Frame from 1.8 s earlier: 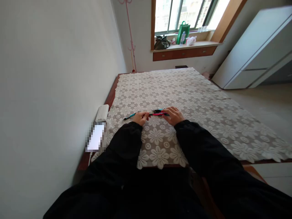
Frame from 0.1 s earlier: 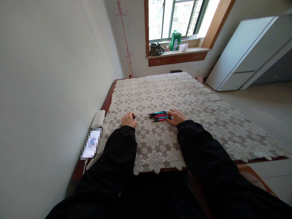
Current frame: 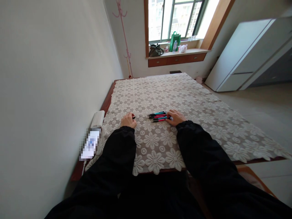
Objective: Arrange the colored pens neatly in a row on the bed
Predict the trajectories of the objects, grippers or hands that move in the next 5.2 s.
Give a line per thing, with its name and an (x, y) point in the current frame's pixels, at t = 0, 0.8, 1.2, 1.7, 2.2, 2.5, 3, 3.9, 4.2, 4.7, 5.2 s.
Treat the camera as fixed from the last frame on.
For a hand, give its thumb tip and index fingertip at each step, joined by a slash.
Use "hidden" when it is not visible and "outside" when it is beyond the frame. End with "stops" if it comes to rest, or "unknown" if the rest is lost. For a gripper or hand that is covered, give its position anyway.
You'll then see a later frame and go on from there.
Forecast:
teal pen with black grip: (133, 117) (147, 117) (152, 119) (153, 121) (153, 123) stops
left hand: (132, 120)/(134, 116) (144, 116)/(141, 114) (147, 120)/(143, 120) (149, 124)/(147, 124) (149, 124)/(149, 122) (148, 124)/(149, 124) (148, 124)/(148, 126) (149, 124)/(149, 122) (149, 124)/(149, 124) (149, 125)/(149, 125) (149, 124)/(148, 126)
right hand: (166, 119)/(168, 118) (158, 121)/(156, 119) (160, 117)/(162, 122) (163, 116)/(163, 120) (157, 122)/(161, 124) (157, 122)/(160, 126) (157, 122)/(159, 124) (156, 123)/(158, 125) stops

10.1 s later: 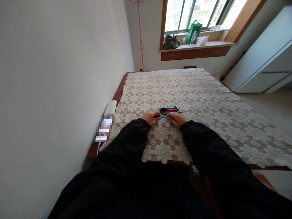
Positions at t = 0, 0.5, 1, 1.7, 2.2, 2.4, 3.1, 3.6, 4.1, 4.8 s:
teal pen with black grip: (164, 117) (163, 117) (164, 116) (166, 119) (168, 121) (169, 121) (174, 124) stops
left hand: (160, 119)/(160, 117) (159, 116)/(158, 118) (158, 116)/(160, 116) (153, 114)/(157, 114) (153, 115)/(158, 115) (152, 116)/(158, 115) (154, 116)/(160, 115) (154, 115)/(158, 114) (155, 116)/(157, 116) (157, 119)/(157, 118)
right hand: (167, 118)/(165, 117) (167, 117)/(164, 116) (169, 115)/(165, 115) (169, 117)/(165, 118) (170, 118)/(167, 118) (171, 119)/(168, 119) (166, 120)/(167, 119) (169, 116)/(169, 118) (172, 115)/(173, 116) (172, 116)/(172, 116)

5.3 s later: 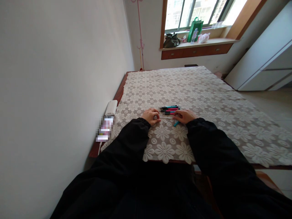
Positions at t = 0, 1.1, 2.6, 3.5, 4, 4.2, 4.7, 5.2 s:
teal pen with black grip: (176, 123) (177, 124) (174, 120) (166, 118) (166, 118) (166, 118) (165, 116) (166, 120)
right hand: (173, 117)/(174, 116) (176, 119)/(179, 120) (173, 114)/(176, 112) (173, 119)/(174, 117) (172, 118)/(170, 117) (172, 119)/(170, 117) (171, 119)/(170, 117) (172, 120)/(170, 120)

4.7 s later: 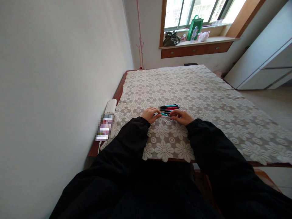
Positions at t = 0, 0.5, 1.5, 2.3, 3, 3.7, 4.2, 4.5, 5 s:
teal pen with black grip: (165, 115) (166, 119) (166, 120) (170, 117) (172, 116) (174, 117) (174, 116) (174, 114) (172, 115)
left hand: (161, 115)/(160, 115) (160, 120)/(160, 119) (159, 118)/(159, 118) (158, 114)/(160, 114) (158, 117)/(159, 116) (158, 116)/(160, 115) (160, 118)/(161, 118) (165, 123)/(167, 121) (166, 125)/(167, 123)

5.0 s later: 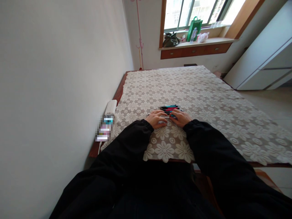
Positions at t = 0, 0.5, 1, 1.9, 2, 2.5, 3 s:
left hand: (166, 125)/(167, 123) (166, 118)/(166, 117) stops

